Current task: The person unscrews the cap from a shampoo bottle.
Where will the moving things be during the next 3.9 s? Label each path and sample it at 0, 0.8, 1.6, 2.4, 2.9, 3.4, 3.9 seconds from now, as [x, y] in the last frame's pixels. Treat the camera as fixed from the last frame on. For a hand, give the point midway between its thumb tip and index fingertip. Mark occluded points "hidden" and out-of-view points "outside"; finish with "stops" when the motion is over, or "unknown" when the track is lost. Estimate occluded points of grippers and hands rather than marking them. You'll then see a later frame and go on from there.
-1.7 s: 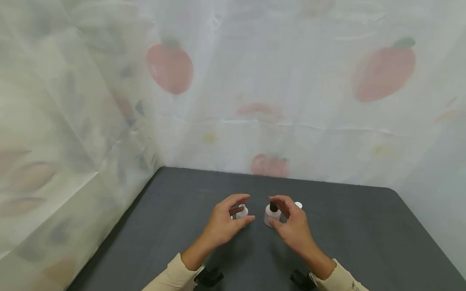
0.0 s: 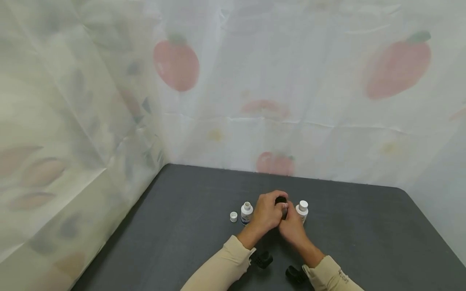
black bottle cap: [280, 200] [282, 193] [282, 196] [282, 193] [280, 194] [273, 193] [280, 194]
left hand: [282, 200] [286, 194] [284, 198] [285, 193] [279, 190] [278, 195] [276, 193]

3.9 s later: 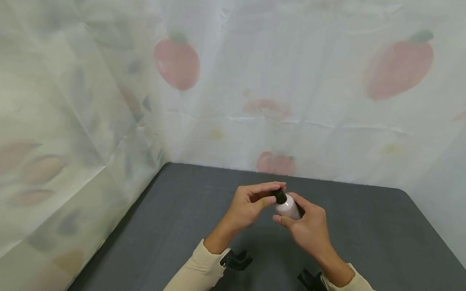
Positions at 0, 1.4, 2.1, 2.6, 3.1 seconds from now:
black bottle cap: [280, 196] [270, 197] [274, 194] [276, 196] [269, 198]

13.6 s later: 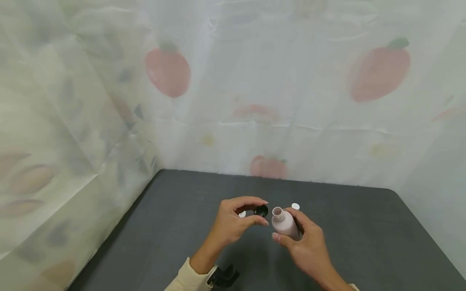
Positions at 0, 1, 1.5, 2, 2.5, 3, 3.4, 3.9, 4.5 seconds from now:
pale pink shampoo bottle: [285, 224] [280, 220] [277, 218] [274, 217] stops

